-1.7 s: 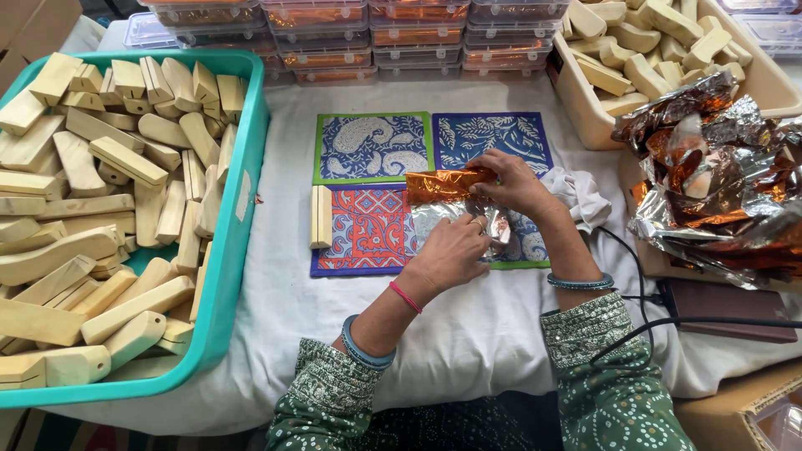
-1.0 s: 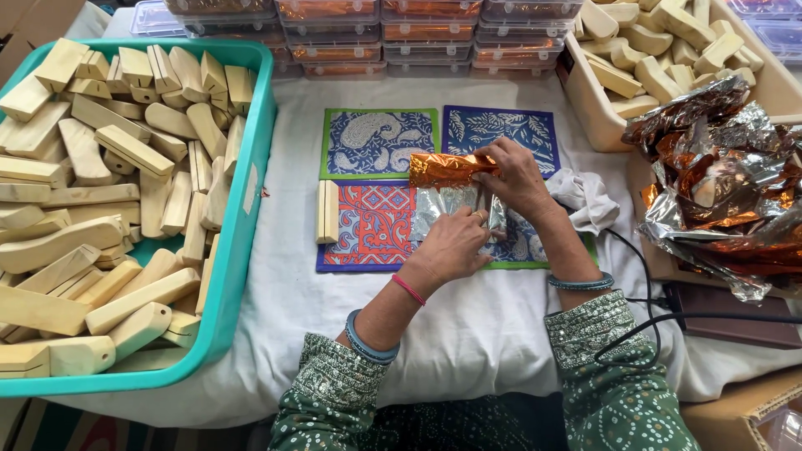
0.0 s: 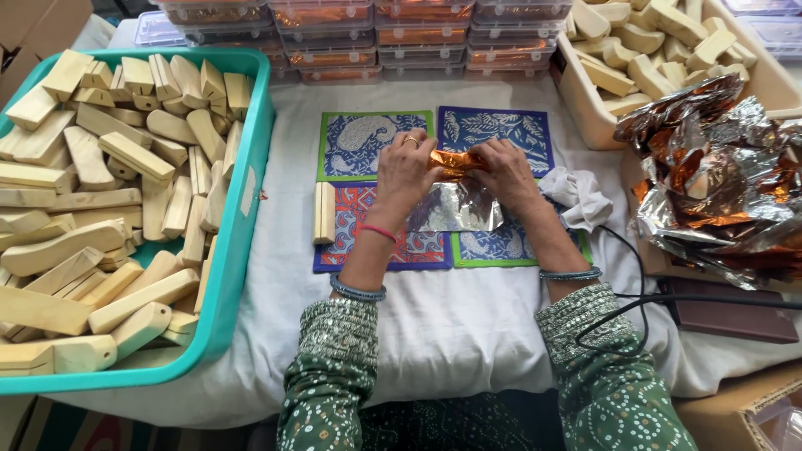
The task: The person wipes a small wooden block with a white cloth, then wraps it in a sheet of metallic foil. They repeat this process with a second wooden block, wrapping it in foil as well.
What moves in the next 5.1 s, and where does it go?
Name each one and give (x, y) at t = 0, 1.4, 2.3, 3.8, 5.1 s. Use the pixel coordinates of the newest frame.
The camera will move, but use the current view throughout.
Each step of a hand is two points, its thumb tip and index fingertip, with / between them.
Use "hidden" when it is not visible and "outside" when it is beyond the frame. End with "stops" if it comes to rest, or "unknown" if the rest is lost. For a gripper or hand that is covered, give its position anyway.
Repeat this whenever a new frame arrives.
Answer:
block wrapped in orange foil: (454, 169) (443, 168) (462, 170) (456, 190) (461, 204)
left hand: (440, 171)/(434, 141) (399, 168)/(409, 130) (435, 173)/(445, 160) (429, 195)/(430, 178) (443, 218)/(446, 184)
right hand: (471, 174)/(472, 153) (475, 169)/(469, 150) (467, 173)/(470, 159) (473, 192)/(471, 173) (474, 208)/(472, 191)

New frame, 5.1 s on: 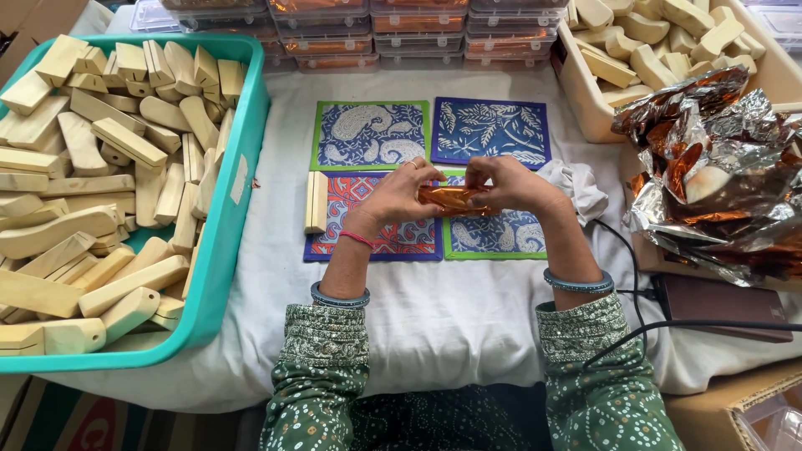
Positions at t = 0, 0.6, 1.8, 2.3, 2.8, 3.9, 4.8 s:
block wrapped in orange foil: (456, 199) (466, 204) (464, 202) (459, 205) (457, 204) (409, 211) (336, 207)
small slotted wooden block: (316, 203) (316, 203) (316, 203) (316, 203) (316, 203) (313, 195) (298, 147)
left hand: (438, 213)/(441, 179) (438, 214)/(440, 199) (434, 214)/(438, 195) (434, 215)/(438, 194) (437, 215)/(439, 195) (305, 178)/(287, 183) (312, 148)/(288, 144)
right hand: (469, 203)/(468, 185) (467, 192)/(465, 178) (446, 110)/(456, 97) (442, 119)/(456, 99) (454, 193)/(454, 186) (426, 229)/(423, 204) (321, 220)/(335, 195)

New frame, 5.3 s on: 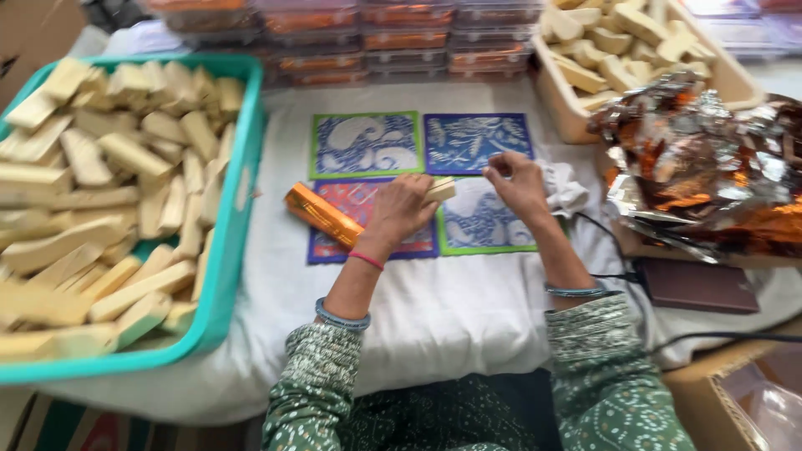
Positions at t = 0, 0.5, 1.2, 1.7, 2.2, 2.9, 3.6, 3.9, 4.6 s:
copper-brown and silver foil sheet: hidden hidden (717, 163) (708, 158) (548, 138) (447, 200) (451, 193) (483, 176) (471, 197)
small orange and silver foil scrap: hidden hidden hidden hidden (412, 105) (412, 105) (414, 81) (731, 109) hidden
left hand: (437, 205)/(427, 188) (442, 214)/(437, 188) (439, 218)/(437, 190) (439, 217)/(438, 191) (440, 214)/(437, 182) (428, 198)/(411, 149) (426, 197)/(433, 190) stops
right hand: (483, 168)/(489, 160) (535, 142)/(536, 138) (714, 165)/(720, 162) (789, 138)/(782, 146) (613, 96)/(615, 107) (418, 147)/(389, 130) (439, 92)/(436, 68) (741, 135)/(737, 112) (661, 176)/(691, 188)

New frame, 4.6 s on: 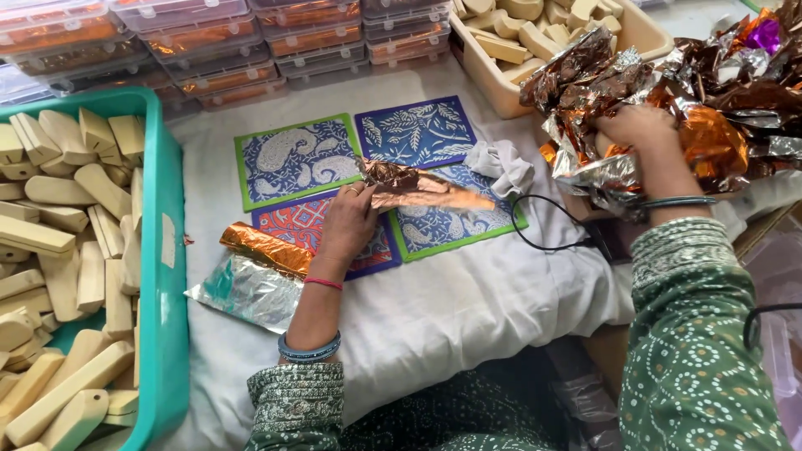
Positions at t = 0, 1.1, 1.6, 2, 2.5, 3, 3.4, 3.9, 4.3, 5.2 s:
copper-brown and silver foil sheet: (420, 187) (411, 173) (417, 162) (406, 159) (401, 182) (412, 174) (428, 140) (416, 153) (388, 157) (364, 179)
left hand: (374, 204)/(376, 185) (376, 198)/(368, 172) (373, 197)/(368, 172) (370, 197)/(363, 170) (371, 203)/(367, 185) (375, 204)/(364, 174) (374, 195)/(365, 177) (374, 193)/(365, 173) (370, 187)/(360, 165) (333, 162)/(293, 133)

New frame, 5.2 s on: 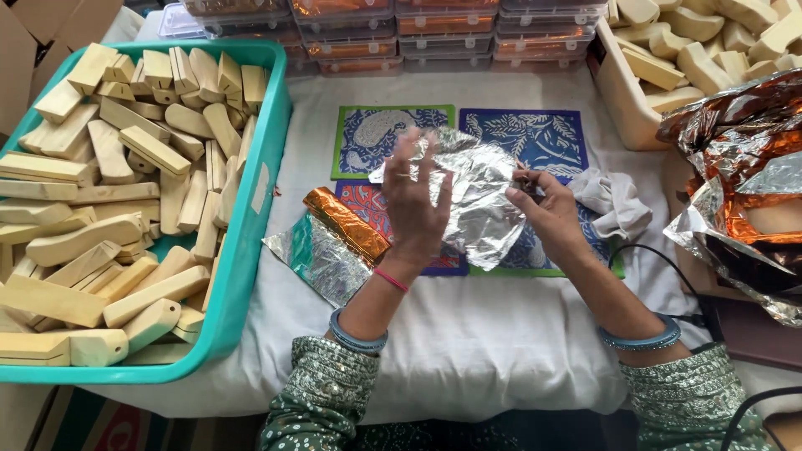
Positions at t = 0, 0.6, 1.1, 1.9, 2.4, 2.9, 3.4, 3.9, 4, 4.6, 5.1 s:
small slotted wooden block: hidden (478, 208) (561, 164) (475, 191) stops
copper-brown and silver foil sheet: (470, 194) (411, 179) (469, 225) (484, 241) (490, 242) (488, 248) (484, 250) (475, 225) stops
large orange foil sheet: hidden hidden hidden (761, 135) (761, 135) (735, 138) outside outside outside outside outside
round beige stone weight: (773, 218) (773, 218) (773, 218) (773, 218) (773, 218) (773, 218) hidden hidden hidden hidden (801, 191)
left hand: (447, 172)/(419, 134) (457, 184)/(448, 162) (506, 251)/(507, 213) (516, 299)/(526, 251) (516, 295)/(526, 252) (514, 296)/(524, 252) (517, 285)/(522, 254) (660, 202)/(670, 167) (715, 192)/(736, 145) (702, 215)/(721, 215) (713, 225)/(726, 211)
right hand: (510, 192)/(512, 178) (485, 222)/(486, 182) (563, 179)/(572, 167) (493, 200)/(485, 181) (498, 189)/(498, 169) (665, 138)/(709, 86) outside (778, 180)/(781, 160) (768, 187)/(777, 165) (772, 196)/(771, 189) (769, 200)/outside

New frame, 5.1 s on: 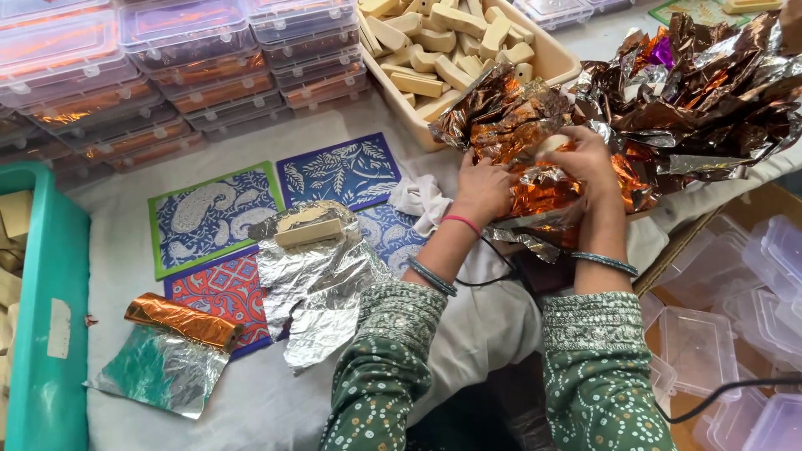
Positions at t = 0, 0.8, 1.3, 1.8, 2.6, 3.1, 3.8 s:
small slotted wooden block: (308, 233) (308, 233) (308, 233) (308, 233) (301, 213) (296, 236) (309, 232)
copper-brown and silver foil sheet: (318, 278) (318, 278) (265, 241) (319, 281) (323, 276) (328, 279) (332, 280)
large orange foil sheet: (570, 188) (576, 191) (538, 192) stops
round beige stone weight: (554, 148) (522, 169) (512, 173) stops
left hand: (511, 195)/(517, 180) (511, 194)/(505, 177) (227, 242)/(207, 227) (251, 235)/(261, 225) (354, 295)/(350, 271) (354, 294)/(349, 267) (297, 242)/(284, 227)
right hand: (539, 162)/(555, 138) (537, 168)/(530, 154) (287, 235)/(287, 190) (386, 295)/(351, 290) (305, 221)/(296, 204) (305, 239)/(297, 222) (319, 209)/(314, 191)

